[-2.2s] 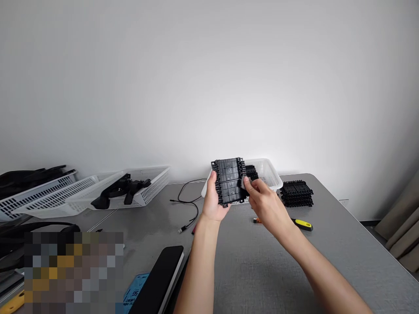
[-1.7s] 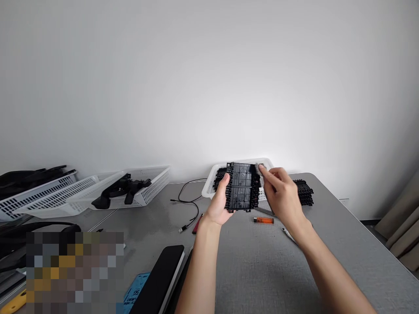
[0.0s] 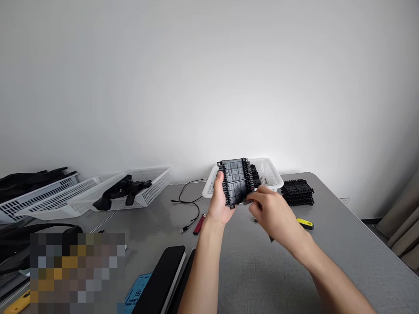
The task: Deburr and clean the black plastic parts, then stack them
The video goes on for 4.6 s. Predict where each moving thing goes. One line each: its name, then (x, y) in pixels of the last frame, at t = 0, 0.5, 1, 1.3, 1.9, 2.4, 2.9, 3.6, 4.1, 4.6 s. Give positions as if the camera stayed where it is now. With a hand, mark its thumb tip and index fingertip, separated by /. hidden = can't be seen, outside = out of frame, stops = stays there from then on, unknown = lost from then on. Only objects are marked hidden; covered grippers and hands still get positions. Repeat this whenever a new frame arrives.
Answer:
black plastic plate with ribbed edges: (236, 181) (251, 188) (231, 179) (237, 180) (244, 180) (242, 183) (251, 193) (243, 182) (250, 196) (237, 183)
gray abrasive cloth: (249, 200) (257, 171) (240, 190) (248, 195) (246, 183) (246, 203) (257, 173) (243, 203) (250, 173) (239, 205)
left hand: (221, 169)/(236, 168) (241, 179)/(250, 172) (219, 170)/(236, 170) (225, 170)/(242, 169) (232, 173)/(250, 173) (227, 170)/(245, 171) (244, 179)/(258, 176) (228, 171)/(246, 172) (246, 177)/(260, 180) (225, 169)/(245, 172)
right hand: (256, 200)/(245, 200) (265, 182)/(257, 170) (251, 201)/(242, 189) (260, 194)/(249, 192) (257, 197)/(247, 181) (256, 203)/(247, 208) (258, 188)/(248, 175) (255, 207)/(244, 214) (256, 191)/(245, 174) (255, 210)/(239, 209)

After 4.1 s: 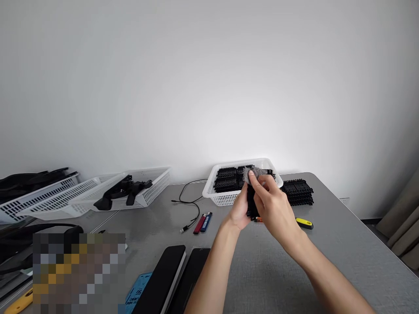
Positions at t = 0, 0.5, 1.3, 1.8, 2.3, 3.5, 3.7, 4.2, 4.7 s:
black plastic plate with ribbed edges: (252, 196) (239, 183) (245, 193) (231, 188) (241, 193) (248, 198) (238, 190) (251, 203) (238, 189)
gray abrasive cloth: (252, 174) (242, 205) (257, 176) (249, 189) (262, 175) (253, 177) (240, 197) (253, 176) (239, 222)
left hand: (248, 177)/(261, 181) (226, 170)/(247, 173) (245, 179)/(240, 174) (236, 175)/(230, 174) (231, 175)/(232, 174) (236, 176)/(245, 176) (219, 171)/(236, 173) (231, 176)/(250, 177) (218, 171)/(230, 172)
right hand: (258, 192)/(246, 175) (257, 210)/(241, 209) (268, 185)/(257, 175) (262, 199)/(246, 188) (273, 182)/(261, 169) (263, 189)/(249, 180) (255, 205)/(240, 201) (264, 187)/(251, 177) (253, 222)/(238, 227)

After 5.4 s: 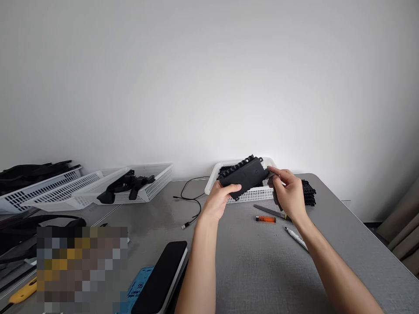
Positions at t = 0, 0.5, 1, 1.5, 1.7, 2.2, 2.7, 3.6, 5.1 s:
black plastic plate with ribbed edges: (245, 176) (252, 178) (253, 177) (240, 169) (246, 170) (248, 171) (241, 169) (237, 167) (254, 178)
gray abrasive cloth: (270, 177) (273, 183) (275, 182) (261, 196) (268, 176) (267, 173) (263, 192) (267, 189) (258, 239)
left hand: (243, 186)/(240, 179) (252, 186)/(247, 177) (255, 185)/(250, 176) (247, 176)/(239, 171) (248, 178)/(241, 172) (255, 179)/(248, 173) (246, 176)/(239, 171) (242, 174)/(235, 169) (250, 180)/(244, 175)
right hand: (275, 175)/(267, 169) (275, 172)/(271, 166) (279, 171)/(274, 166) (262, 189)/(252, 186) (271, 184)/(259, 185) (269, 182)/(259, 172) (270, 189)/(259, 195) (266, 189)/(257, 190) (272, 180)/(271, 178)

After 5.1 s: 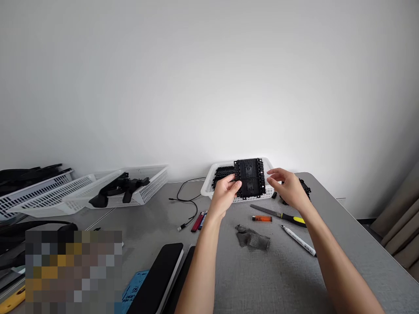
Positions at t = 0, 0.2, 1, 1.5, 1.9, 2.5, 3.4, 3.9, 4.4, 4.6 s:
white marker pen: (299, 240) (299, 240) (304, 182) (274, 174) (269, 179) (268, 179) (270, 178) (268, 179) (276, 175) (286, 180)
right hand: (267, 179)/(266, 178) (278, 216)/(281, 217) (299, 172)/(291, 168) (262, 177)/(261, 184) (256, 184)/(256, 190) (255, 184)/(256, 190) (256, 182)/(261, 192) (256, 183)/(257, 190) (262, 179)/(261, 186) (269, 177)/(264, 181)

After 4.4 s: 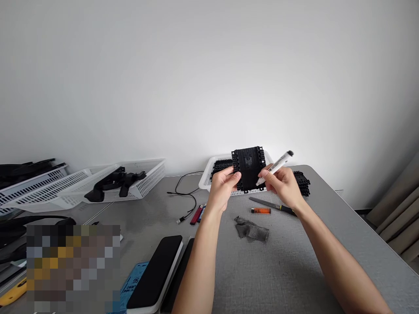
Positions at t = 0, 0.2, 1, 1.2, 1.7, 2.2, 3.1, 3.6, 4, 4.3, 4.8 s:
black plastic plate with ribbed edges: (249, 168) (248, 169) (251, 170) (251, 170) (252, 170) (251, 171) (255, 173) (259, 176) (259, 176) (259, 176) (247, 171)
white marker pen: (276, 167) (287, 172) (277, 183) (277, 182) (277, 183) (280, 182) (287, 176) (281, 175) (277, 176) (281, 174) (286, 188)
left hand: (244, 171)/(240, 165) (241, 171)/(239, 164) (245, 172)/(241, 165) (247, 172)/(245, 166) (246, 172)/(245, 166) (246, 173)/(246, 169) (249, 174)/(249, 170) (252, 178)/(247, 169) (254, 178)/(250, 170) (253, 176)/(251, 172) (240, 173)/(238, 167)
right hand: (261, 172)/(260, 179) (268, 169)/(263, 173) (261, 179)/(260, 181) (261, 179)/(260, 181) (260, 178)/(259, 181) (264, 179)/(262, 181) (270, 171)/(268, 166) (272, 170)/(264, 162) (268, 172)/(260, 163) (272, 170)/(266, 161) (280, 203)/(275, 186)

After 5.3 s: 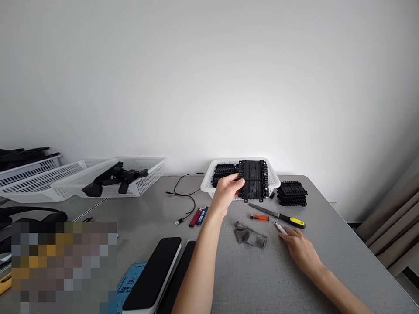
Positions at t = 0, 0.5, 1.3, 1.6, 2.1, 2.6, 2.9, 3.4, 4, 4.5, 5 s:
black plastic plate with ribbed edges: (253, 180) (266, 223) (245, 169) (246, 170) (247, 171) (247, 171) (247, 171) (247, 171) (247, 171) hidden hidden
black plastic plate with ribbed edges: (292, 188) (292, 188) (292, 188) (292, 188) (292, 188) (289, 189) (289, 188) (289, 187) (276, 169) (265, 174) (264, 177)
left hand: (246, 180)/(242, 174) (264, 216)/(267, 211) (236, 172)/(233, 171) (238, 175)/(235, 173) (234, 172)/(236, 171) (240, 174)/(240, 170) (239, 169)/(238, 165) (242, 171)/(242, 167) (260, 177)/(260, 174) (256, 177)/(251, 173) (253, 179)/(248, 174)
right hand: (287, 239)/(277, 237) (279, 212)/(279, 223) (252, 171)/(254, 172) (252, 176)/(254, 175) (266, 166)/(264, 165) (289, 193)/(292, 188) (288, 195)/(290, 193) (291, 188)/(292, 189) (275, 183)/(277, 180) (270, 187)/(272, 179) (278, 182)/(282, 168)

